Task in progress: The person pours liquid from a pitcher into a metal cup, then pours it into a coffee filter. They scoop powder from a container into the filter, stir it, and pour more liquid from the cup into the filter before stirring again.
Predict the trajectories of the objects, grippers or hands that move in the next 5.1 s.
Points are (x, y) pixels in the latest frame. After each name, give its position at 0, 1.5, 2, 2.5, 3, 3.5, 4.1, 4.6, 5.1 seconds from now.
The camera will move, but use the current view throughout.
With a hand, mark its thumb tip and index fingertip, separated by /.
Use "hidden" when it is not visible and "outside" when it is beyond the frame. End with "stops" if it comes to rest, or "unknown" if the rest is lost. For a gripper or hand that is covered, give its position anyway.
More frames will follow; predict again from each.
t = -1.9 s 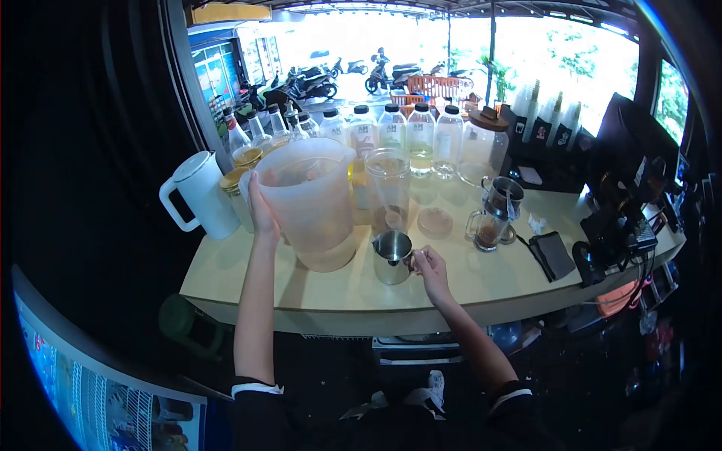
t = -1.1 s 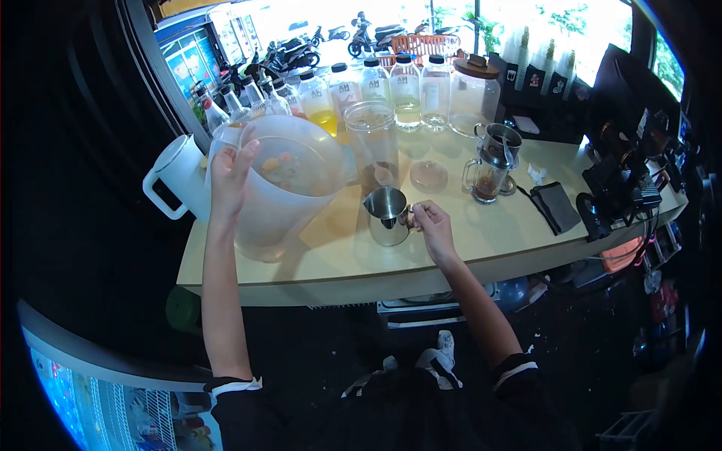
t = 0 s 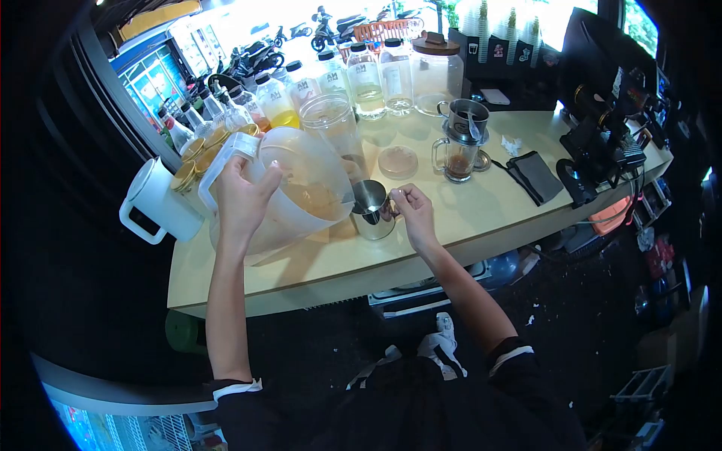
large translucent plastic pitcher: (284, 194) (284, 186) (283, 185) (279, 186) (279, 187) (283, 187) (269, 187) (244, 193) (245, 195)
left hand: (271, 161)/(263, 133) (284, 153)/(268, 128) (283, 152)/(269, 129) (280, 154)/(264, 131) (280, 154)/(263, 128) (276, 156)/(261, 134) (218, 156)/(213, 138) (178, 180)/(190, 168) (253, 251)/(222, 240)
right hand: (393, 187)/(393, 194) (279, 234)/(295, 203) (277, 236)/(302, 199) (276, 239)/(298, 200) (276, 237)/(303, 200) (277, 237)/(303, 200) (275, 229)/(309, 185) (262, 220)/(291, 166) (368, 186)/(364, 171)

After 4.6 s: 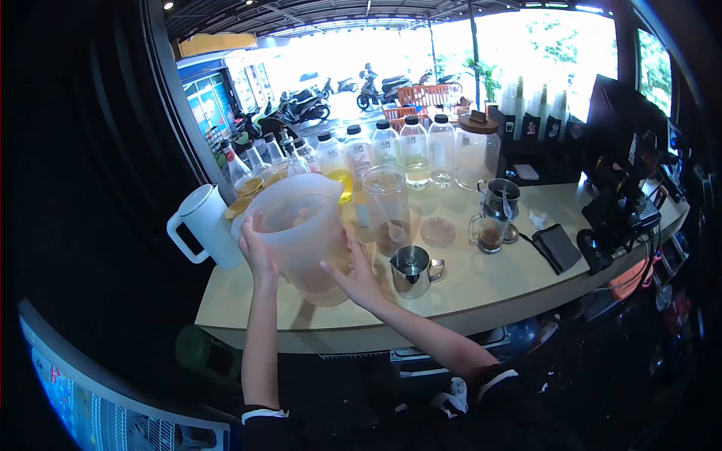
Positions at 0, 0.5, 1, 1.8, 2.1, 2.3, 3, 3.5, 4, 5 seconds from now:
small steel spouted jug: (411, 271) (411, 271) (411, 273) (555, 215) (550, 181) (541, 172) (523, 160) stops
metal spoon: (505, 204) (505, 204) (505, 204) (505, 204) (505, 204) (505, 204) (499, 171) (502, 166) (516, 162) (521, 160)
left hand: (246, 213)/(256, 205) (305, 291)/(279, 275) (375, 294)/(364, 278) (478, 178)/(474, 165) (483, 188)/(473, 174) (505, 208)/(486, 180) (493, 174)/(496, 166) (497, 167)/(495, 171) (502, 169)/(511, 154) (507, 169)/(515, 152)
right hand: (319, 266)/(349, 223) (417, 250)/(415, 237) (435, 261)/(434, 273) (570, 190)/(572, 197) (561, 159)/(566, 166) (548, 148)/(555, 155) (523, 140)/(533, 145) stops

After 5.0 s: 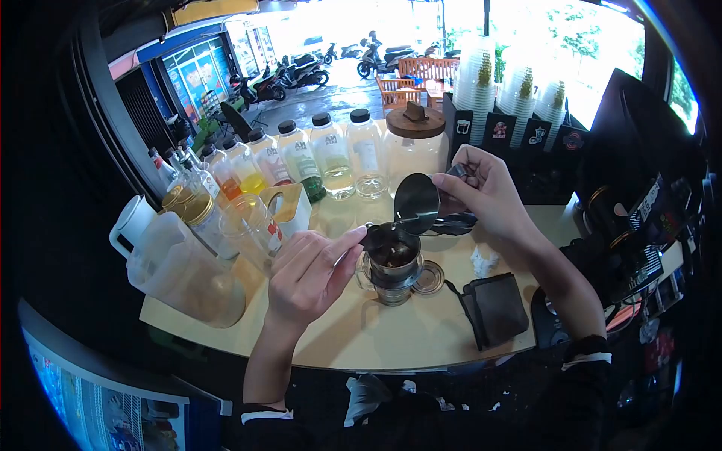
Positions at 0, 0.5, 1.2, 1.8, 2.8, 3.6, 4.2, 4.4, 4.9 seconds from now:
small steel spouted jug: (432, 204) (417, 203) (441, 204) (455, 230) stops
metal spoon: (370, 238) (369, 238) (380, 242) (378, 250) hidden (404, 244) (397, 248) (391, 250) (392, 254)
left hand: (355, 243)/(361, 222) (352, 247)/(358, 226) (366, 246)/(374, 226) (376, 260)/(374, 247) (402, 273)/(415, 252) (405, 274)/(387, 224) stops
right hand: (434, 175)/(457, 181) (417, 176)/(440, 180) (446, 175)/(468, 179) (469, 206)/(476, 214) (413, 286)/(387, 248) (424, 272)/(420, 256) (415, 280)/(410, 265) (407, 282)/(404, 269) (412, 285)/(411, 268)

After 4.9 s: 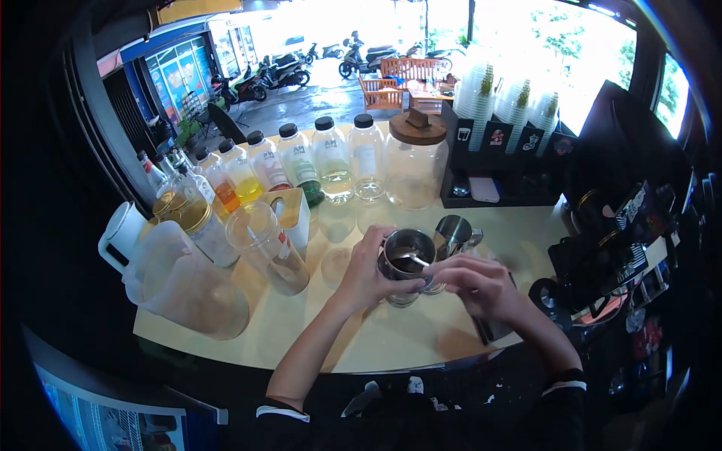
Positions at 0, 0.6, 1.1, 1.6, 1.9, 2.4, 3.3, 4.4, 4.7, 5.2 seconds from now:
metal spoon: (421, 262) (429, 266) (426, 263) (427, 260) (429, 259) (429, 252) (432, 250) (430, 256) (432, 258) (453, 247)
steel coffee filter cup: (407, 256) (410, 257) (412, 255) (415, 255) (413, 255) (414, 252) (414, 251) (414, 254) (415, 254) (423, 253)
left hand: (421, 280)/(399, 230) (417, 280)/(398, 230) (417, 283)/(397, 228) (428, 275)/(379, 239) (415, 280)/(376, 230) (412, 281)/(382, 220) (407, 285)/(387, 219) (421, 280)/(402, 226) (422, 280)/(403, 224) (416, 282)/(413, 218)
right hand: (438, 289)/(439, 274) (440, 297)/(440, 285) (444, 293)/(441, 278) (447, 287)/(446, 275) (447, 284)/(444, 273) (449, 278)/(446, 266) (461, 264)/(452, 260) (455, 272)/(449, 262) (461, 274)/(454, 268) (491, 248)/(470, 253)

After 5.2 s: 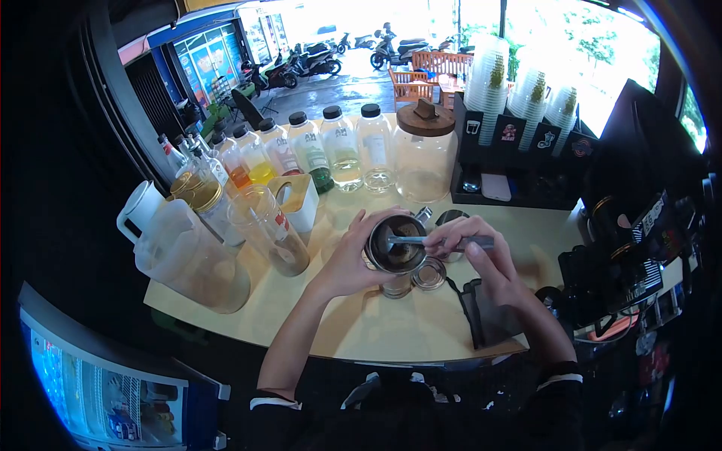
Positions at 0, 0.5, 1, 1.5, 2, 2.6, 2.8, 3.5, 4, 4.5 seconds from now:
metal spoon: (426, 240) (430, 241) (426, 236) (427, 226) (430, 217) (413, 224) (414, 223) (426, 217) (423, 224) (465, 213)
left hand: (400, 274)/(401, 208) (397, 274)/(403, 207) (397, 272)/(402, 208) (393, 270)/(394, 208) (394, 269)/(399, 206) (388, 268)/(393, 205) (389, 268)/(393, 205) (395, 270)/(397, 207) (400, 270)/(393, 207) (398, 257)/(379, 209)
right hand: (467, 245)/(447, 248) (456, 210)/(441, 222) (447, 197)/(436, 214) (445, 192)/(430, 210) (442, 182)/(432, 201) (428, 184)/(419, 206) (427, 181)/(417, 201) (433, 179)/(424, 201) (433, 194)/(424, 211) (518, 189)/(500, 189)

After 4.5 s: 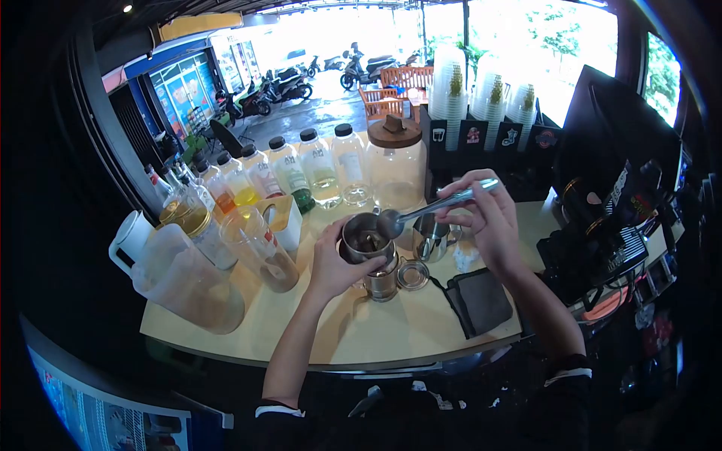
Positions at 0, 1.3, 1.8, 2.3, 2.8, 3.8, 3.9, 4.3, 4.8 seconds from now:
small steel spouted jug: (430, 239) (430, 239) (430, 239) (426, 230) (408, 189) (388, 186) (390, 185) (397, 184) (402, 184)
metal spoon: (433, 207) (420, 300) stops
left hand: (380, 258)/(358, 217) (388, 261)/(358, 224) (391, 265)/(362, 225) (389, 265)/(363, 230) (393, 260)/(371, 224) stops
right hand: (476, 178)/(460, 181) (426, 323)/(426, 314) (457, 225)/(456, 220) (451, 213)/(453, 223) (441, 169)/(447, 179) (407, 169)/(419, 170) (410, 169)/(421, 170) (415, 167)/(429, 168) (419, 167)/(434, 168)

